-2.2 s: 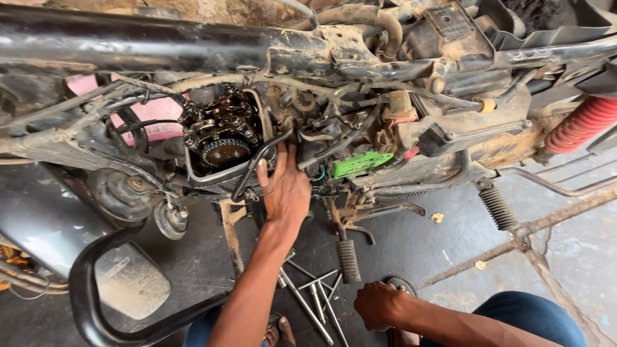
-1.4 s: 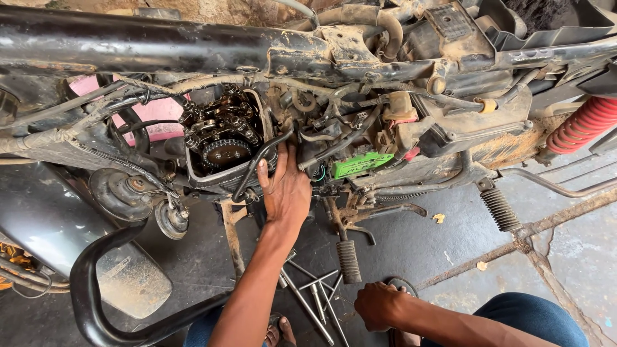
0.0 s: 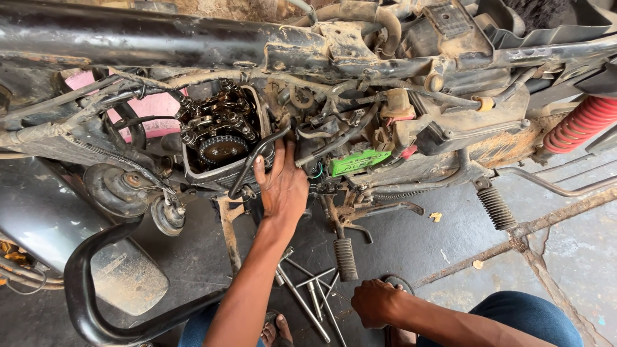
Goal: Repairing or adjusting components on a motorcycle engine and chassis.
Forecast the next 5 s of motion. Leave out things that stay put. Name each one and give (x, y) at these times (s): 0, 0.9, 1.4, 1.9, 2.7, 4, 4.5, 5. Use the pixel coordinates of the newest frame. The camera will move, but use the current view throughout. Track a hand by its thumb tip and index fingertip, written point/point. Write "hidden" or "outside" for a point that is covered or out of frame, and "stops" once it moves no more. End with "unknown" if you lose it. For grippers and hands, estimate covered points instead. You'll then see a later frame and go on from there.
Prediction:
left hand: (297, 174)/(297, 155) (297, 172)/(295, 151) (300, 179)/(300, 166) (299, 176)/(298, 159) (306, 175)/(305, 153) (302, 184)/(301, 178) (300, 182)/(300, 181) (307, 194)/(303, 186)
right hand: (371, 316)/(374, 314) (373, 319)/(376, 318) (375, 321)/(378, 318) (379, 322)/(381, 319) outside/(337, 340) (315, 162)/(348, 169) (328, 173)/(349, 170) (335, 193)/(355, 178)

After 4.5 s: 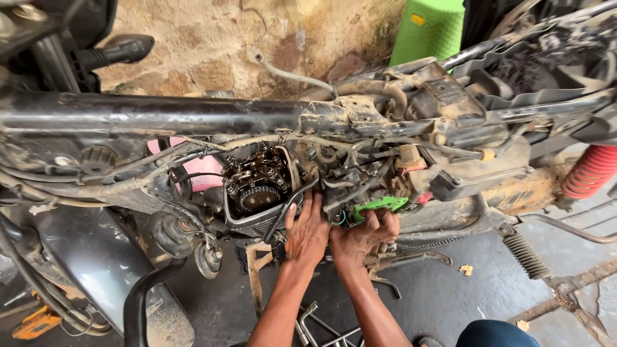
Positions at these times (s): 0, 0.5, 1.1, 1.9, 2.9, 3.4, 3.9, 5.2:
small metal bolt: hidden hidden hidden (345, 283) (333, 289) hidden hidden hidden
left hand: (322, 226)/(321, 226) (329, 236)/(326, 228) (325, 282)/(323, 264) (301, 216)/(307, 209) (312, 206)/(311, 200) unknown
right hand: (348, 217)/(367, 212) (355, 234)/(373, 219) (358, 258)/(329, 268) (369, 249)/(332, 255) (347, 256)/(322, 263) outside outside (338, 342)/(341, 345)

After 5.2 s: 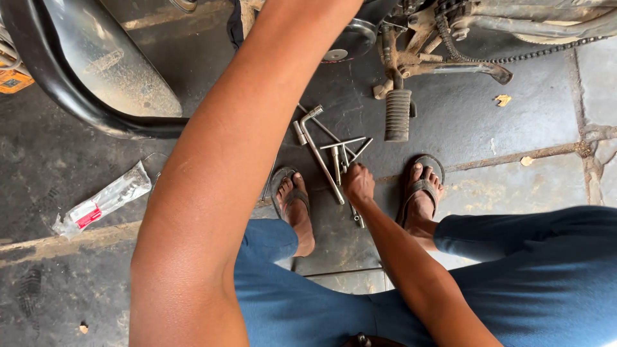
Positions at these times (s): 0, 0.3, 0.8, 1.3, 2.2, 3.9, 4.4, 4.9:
right hand: (347, 171)/(349, 174) (342, 176)/(348, 179) (342, 180)/(345, 181) (386, 266)/(391, 248) (423, 212)/(400, 186) (421, 210)/(411, 184) (416, 210)/(398, 181) (420, 206)/(403, 182)

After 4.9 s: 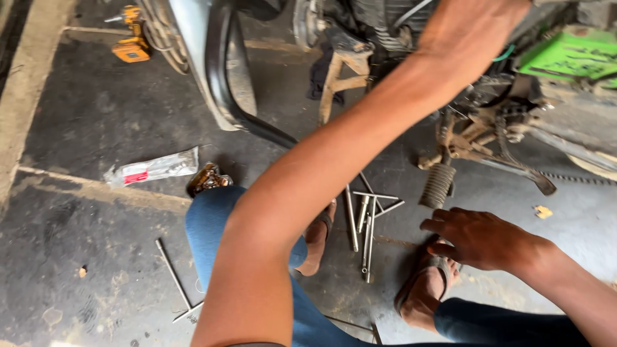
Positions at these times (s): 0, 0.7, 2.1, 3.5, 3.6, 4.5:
right hand: (433, 251)/(423, 226) (436, 254)/(431, 229) (438, 250)/(434, 229) (443, 246)/(439, 226) stops

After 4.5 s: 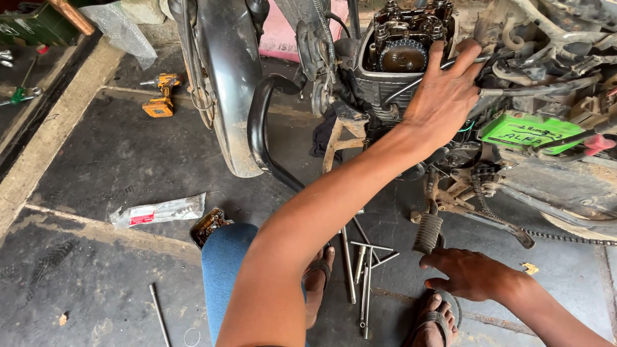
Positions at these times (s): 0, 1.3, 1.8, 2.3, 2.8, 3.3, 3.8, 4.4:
left hand: (456, 102)/(453, 99) (463, 104)/(460, 98) (449, 110)/(454, 98) (403, 177)/(402, 160) (379, 198)/(389, 178) (383, 187)/(394, 162) (377, 185)/(385, 162) (376, 195)/(390, 169)
right hand: (428, 283)/(425, 267) (448, 133)/(441, 139) (449, 135)/(438, 142) (456, 115)/(454, 104) (453, 101)/(450, 90) (451, 97)/(453, 83) (456, 97)/(457, 88) (458, 96)/(455, 81)

